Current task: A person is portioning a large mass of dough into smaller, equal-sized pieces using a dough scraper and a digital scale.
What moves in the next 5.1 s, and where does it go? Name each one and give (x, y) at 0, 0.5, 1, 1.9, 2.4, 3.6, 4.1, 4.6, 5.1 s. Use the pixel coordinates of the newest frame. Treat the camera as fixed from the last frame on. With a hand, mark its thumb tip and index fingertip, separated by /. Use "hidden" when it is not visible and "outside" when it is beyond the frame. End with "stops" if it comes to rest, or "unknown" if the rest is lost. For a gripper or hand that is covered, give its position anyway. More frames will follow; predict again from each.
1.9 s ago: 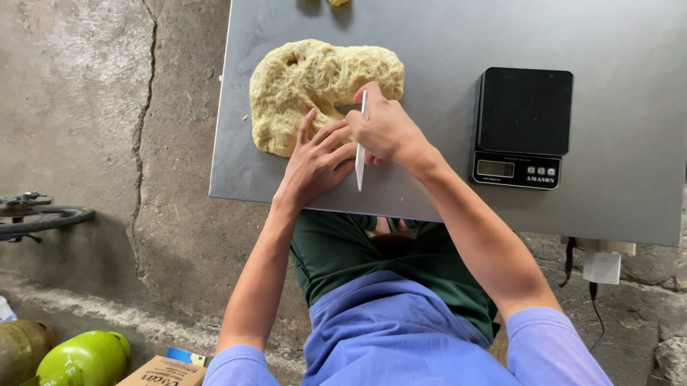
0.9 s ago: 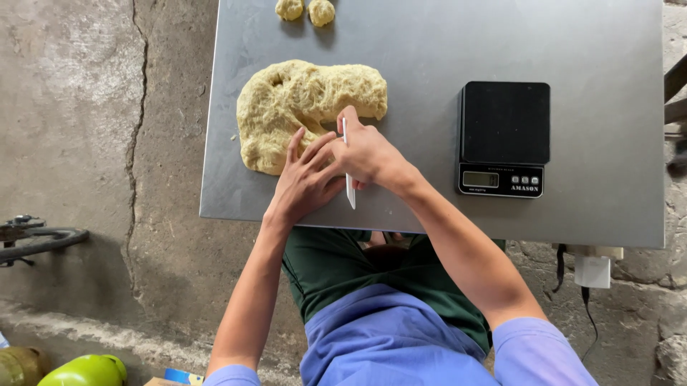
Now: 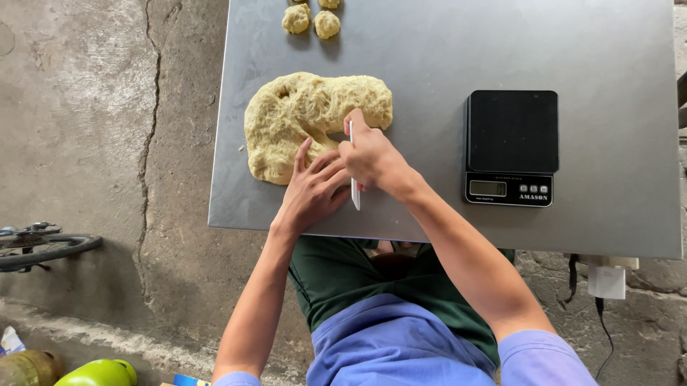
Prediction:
white plastic dough scraper: (354, 167) (356, 159) (356, 165) (351, 177) (354, 176) (355, 172) (356, 169) (355, 179) (421, 162)
right hand: (349, 147)/(349, 136) (353, 140)/(351, 129) (351, 149)/(350, 135) (340, 160)/(345, 145) (345, 158)/(348, 144) (343, 156)/(347, 140) (347, 153)/(350, 139) (344, 164)/(348, 148) (430, 152)/(418, 118)

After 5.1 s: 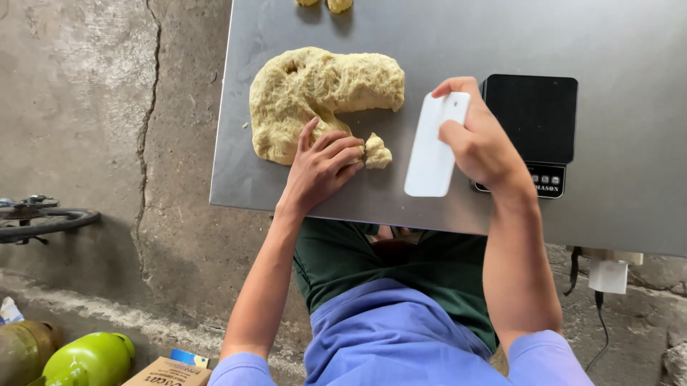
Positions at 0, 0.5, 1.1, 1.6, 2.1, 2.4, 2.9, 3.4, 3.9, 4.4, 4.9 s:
white plastic dough scraper: (435, 145) (424, 154) (417, 157) stops
small piece of yellow dough: (377, 152) (377, 152) (377, 152) (386, 154) (392, 181) (403, 189) (397, 179) (420, 188) (517, 133) (531, 112) (528, 113)
left hand: (362, 162)/(361, 154) (362, 161)/(358, 152) (361, 161)/(357, 148) (367, 171)/(359, 132) (391, 193)/(383, 169) (395, 196)/(390, 178) (397, 182)/(389, 161) (403, 204)/(401, 163) (390, 207)/(401, 191) stops
right hand: (444, 136)/(434, 99) (438, 151)/(459, 110) (377, 176)/(386, 121) (391, 167)/(390, 145) (415, 180)/(419, 149) (407, 198)/(408, 179) (420, 197)/(426, 158) (424, 192)/(425, 175) (522, 131)/(535, 121) (534, 119)/(544, 105) (536, 118)/(542, 100)

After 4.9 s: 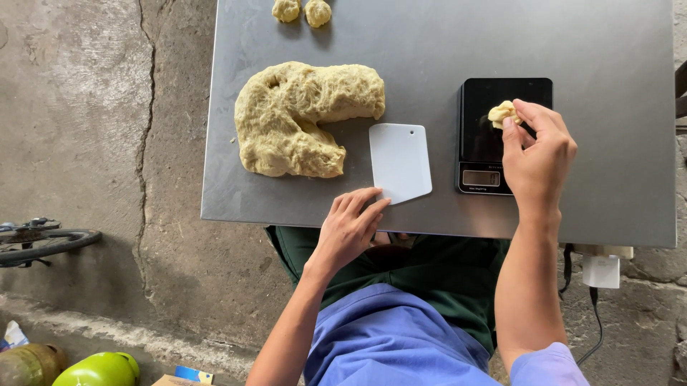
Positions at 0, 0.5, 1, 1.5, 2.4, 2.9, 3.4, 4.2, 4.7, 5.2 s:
white plastic dough scraper: (400, 163) (400, 163) (397, 165) (397, 164) (388, 184) (405, 211) (429, 203) (422, 184) (399, 154) (366, 152)
left hand: (378, 213)/(388, 199) (378, 213)/(388, 200) (372, 209)/(383, 197) (342, 180)/(346, 160) (342, 174)/(337, 138) (352, 156)/(351, 150) (376, 161)/(382, 145) (347, 162)/(355, 145) (344, 160)/(352, 146) (346, 162)/(351, 149)
right hand: (510, 120)/(514, 102) (512, 122)/(512, 103) (393, 176)/(386, 159) (391, 178)/(383, 160) (369, 226)/(376, 174) (408, 222)/(408, 209) (422, 203)/(434, 197) (431, 186)/(434, 187) (405, 137)/(390, 102) (371, 135)/(360, 112)

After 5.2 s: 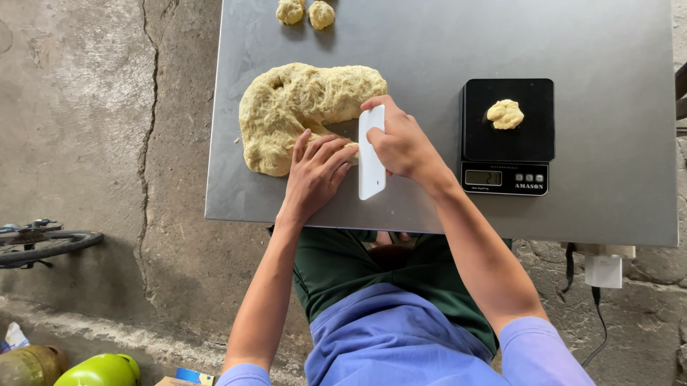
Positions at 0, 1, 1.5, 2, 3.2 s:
white plastic dough scraper: (371, 152) (365, 152) (360, 151) stops
right hand: (377, 135)/(366, 112) (360, 133)/(355, 116) (353, 134)/(349, 121) (352, 132)/(351, 119) (356, 131)/(356, 123)

